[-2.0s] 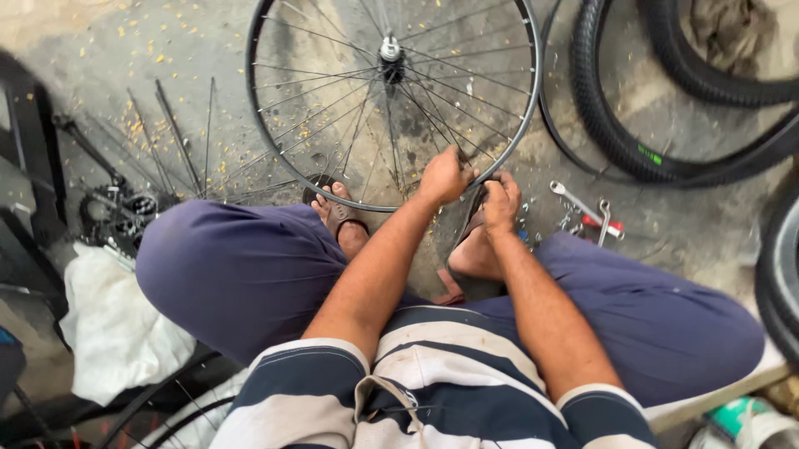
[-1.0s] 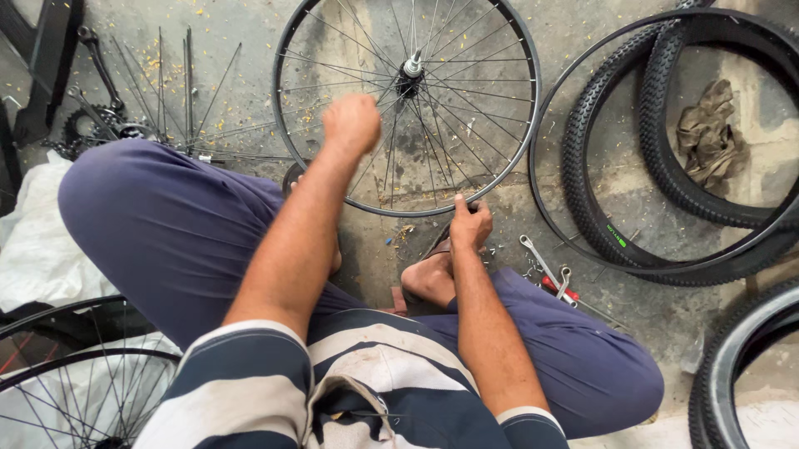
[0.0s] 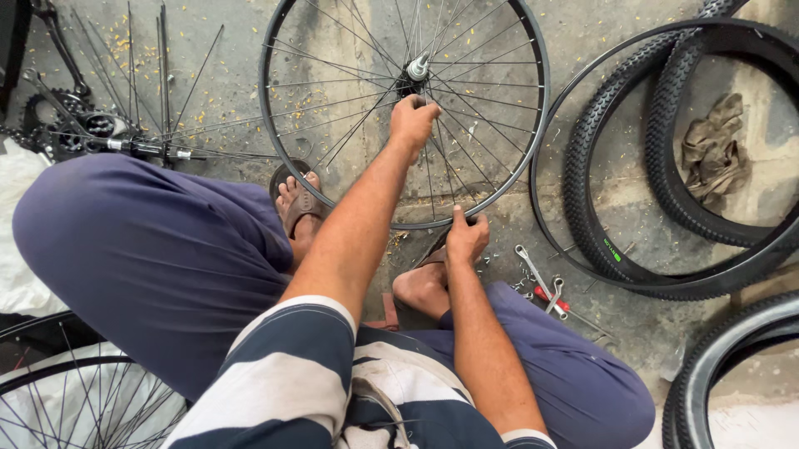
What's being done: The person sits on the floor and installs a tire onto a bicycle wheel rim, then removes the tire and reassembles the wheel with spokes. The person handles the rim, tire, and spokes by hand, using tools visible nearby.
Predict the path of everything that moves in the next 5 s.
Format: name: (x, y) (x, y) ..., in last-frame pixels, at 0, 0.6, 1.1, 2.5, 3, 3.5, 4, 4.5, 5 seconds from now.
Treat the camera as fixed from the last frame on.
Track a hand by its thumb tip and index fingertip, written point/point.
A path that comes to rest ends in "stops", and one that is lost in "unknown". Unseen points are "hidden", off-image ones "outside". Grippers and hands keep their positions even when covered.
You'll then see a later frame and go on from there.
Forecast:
spoked bicycle wheel rim: (407, 82) (407, 83) (408, 80) (406, 80) (413, 106) (412, 116) (414, 119) (409, 126) (397, 132)
left hand: (437, 108)/(434, 107) (381, 164)/(386, 119) (395, 176)/(395, 141) (430, 208)/(417, 199) (449, 202)/(440, 198) (460, 202)/(447, 199) (459, 201)/(445, 198) (460, 209)/(451, 194) (454, 205)/(443, 186)
right hand: (458, 207)/(465, 219) (463, 200)/(470, 210) (461, 198)/(470, 207) (465, 218)/(470, 202) (461, 220)/(463, 220) (456, 223)/(471, 222) (453, 219)/(470, 220) (453, 218)/(456, 215) (443, 222)/(451, 218)

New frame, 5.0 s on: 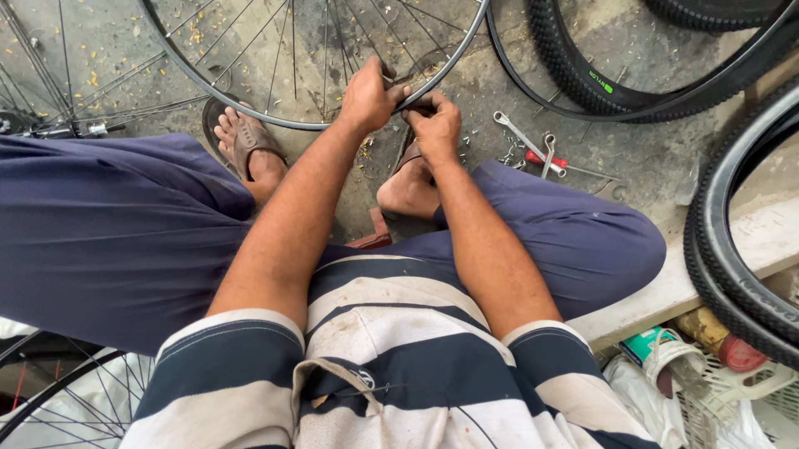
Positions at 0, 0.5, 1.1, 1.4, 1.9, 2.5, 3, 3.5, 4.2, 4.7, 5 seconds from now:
spoked bicycle wheel rim: (315, 19) (308, 25) (310, 27) (311, 24) (309, 23) outside outside outside outside outside (299, 13)
left hand: (410, 88)/(391, 70) (405, 98)/(386, 79) (407, 98)/(388, 81) (404, 100)/(388, 81) (406, 96)/(388, 77) (403, 99)/(383, 84) (403, 102)/(387, 89) (399, 108)/(385, 95) (393, 107)/(373, 88) (393, 119)/(371, 105) (365, 119)/(361, 95)
right hand: (404, 111)/(411, 104) (472, 133)/(484, 134) (465, 135)/(474, 127) (466, 133)/(475, 124) (516, 86)/(511, 88) (476, 97)/(474, 94) (495, 58)/(503, 60) (498, 69)/(498, 79) (468, 66)/(463, 65) (441, 83)/(437, 79) (444, 76)/(436, 70)

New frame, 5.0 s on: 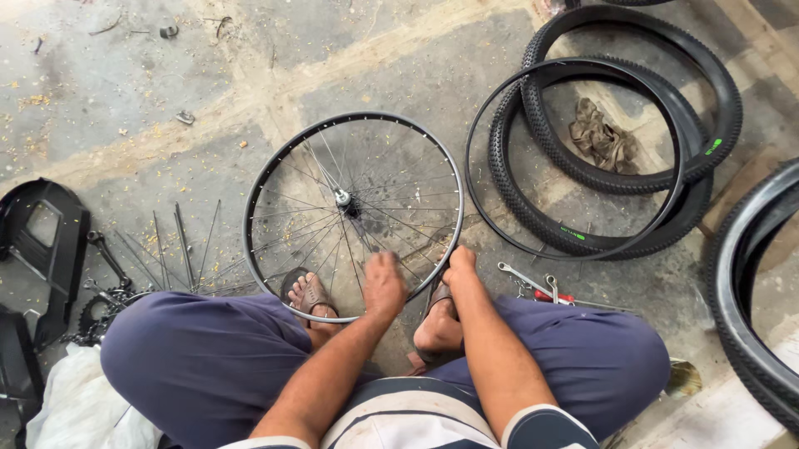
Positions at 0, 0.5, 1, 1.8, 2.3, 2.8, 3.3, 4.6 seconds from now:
spoked bicycle wheel rim: (353, 215) (356, 201) (363, 207) (365, 211) (364, 206) (366, 196) stops
left hand: (399, 274)/(394, 257) (402, 280)/(400, 283) (435, 268)/(427, 263) (441, 266)/(430, 260) stops
right hand: (453, 241)/(447, 237) (457, 223)/(448, 223) (459, 256)/(460, 253) (443, 283)/(453, 279) (442, 279)/(453, 276) (443, 282)/(445, 275) (450, 280)/(447, 273) (450, 274)/(448, 267)

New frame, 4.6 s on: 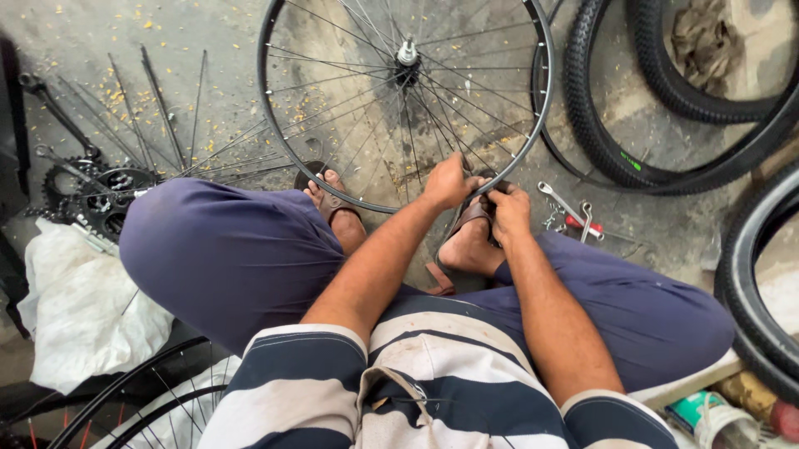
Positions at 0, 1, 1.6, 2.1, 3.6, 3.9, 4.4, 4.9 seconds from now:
spoked bicycle wheel rim: (404, 71) (409, 70) (407, 65) (406, 68) (400, 100) (397, 100) (399, 83) (402, 73)
left hand: (482, 183)/(463, 168) (436, 86)/(432, 86) (434, 120)/(424, 129) (382, 131)/(376, 118) (483, 165)/(474, 163) (482, 167)/(473, 165) (480, 169)/(467, 162) (473, 177)/(476, 171)
right hand: (487, 189)/(486, 181) (503, 177)/(502, 170) (506, 164)/(505, 156) (508, 163)/(506, 155) (491, 189)/(504, 186) (487, 190)/(500, 187) (484, 190)/(488, 182) (478, 186)/(481, 179)

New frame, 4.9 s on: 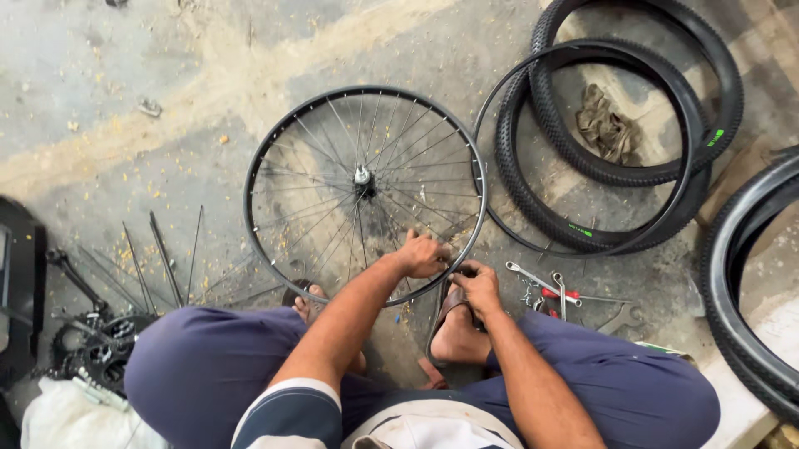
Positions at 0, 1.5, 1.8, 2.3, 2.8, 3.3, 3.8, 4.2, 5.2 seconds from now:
spoked bicycle wheel rim: (366, 195) (366, 194) (366, 191) (368, 189) (366, 198) (363, 209) (364, 211) (365, 200) (367, 187)
left hand: (443, 269)/(446, 263) (444, 269)/(444, 264) (443, 267)/(441, 263) (400, 260)/(393, 253) (420, 276)/(410, 271) (447, 259)/(435, 253) (447, 261)/(435, 256) (451, 264)/(439, 252) (452, 260)/(432, 251)

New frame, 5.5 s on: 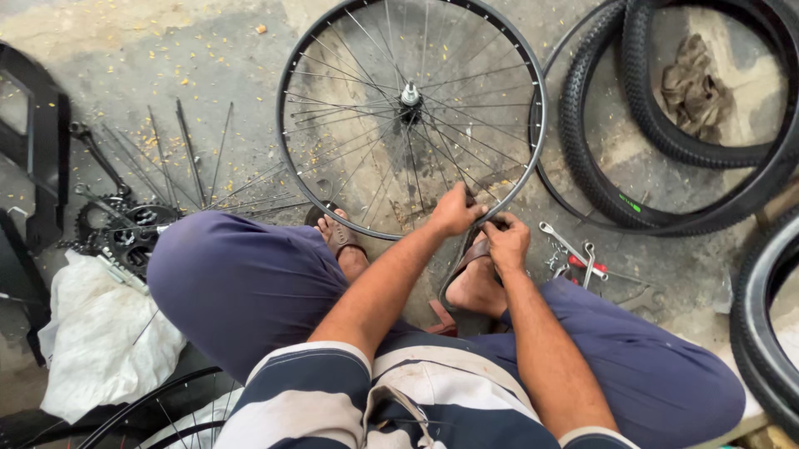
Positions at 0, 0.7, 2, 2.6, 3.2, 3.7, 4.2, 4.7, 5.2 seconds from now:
spoked bicycle wheel rim: (411, 114) (408, 115) (412, 109) (415, 108) (410, 115) (416, 117) (404, 112) (396, 129) (400, 139)
left hand: (487, 209)/(472, 193) (480, 210)/(468, 197) (436, 128)/(426, 125) (403, 181)/(402, 140) (418, 200)/(397, 174) (438, 204)/(427, 197) (461, 210)/(451, 206) (469, 209)/(461, 206) (484, 202)/(475, 203)
right hand: (484, 223)/(488, 218) (487, 219)/(485, 215) (501, 203)/(508, 195) (498, 198)/(507, 192) (491, 200)/(505, 189) (491, 203)/(501, 194) (544, 227)/(550, 229) (542, 237)/(548, 237) (500, 222)/(503, 217)

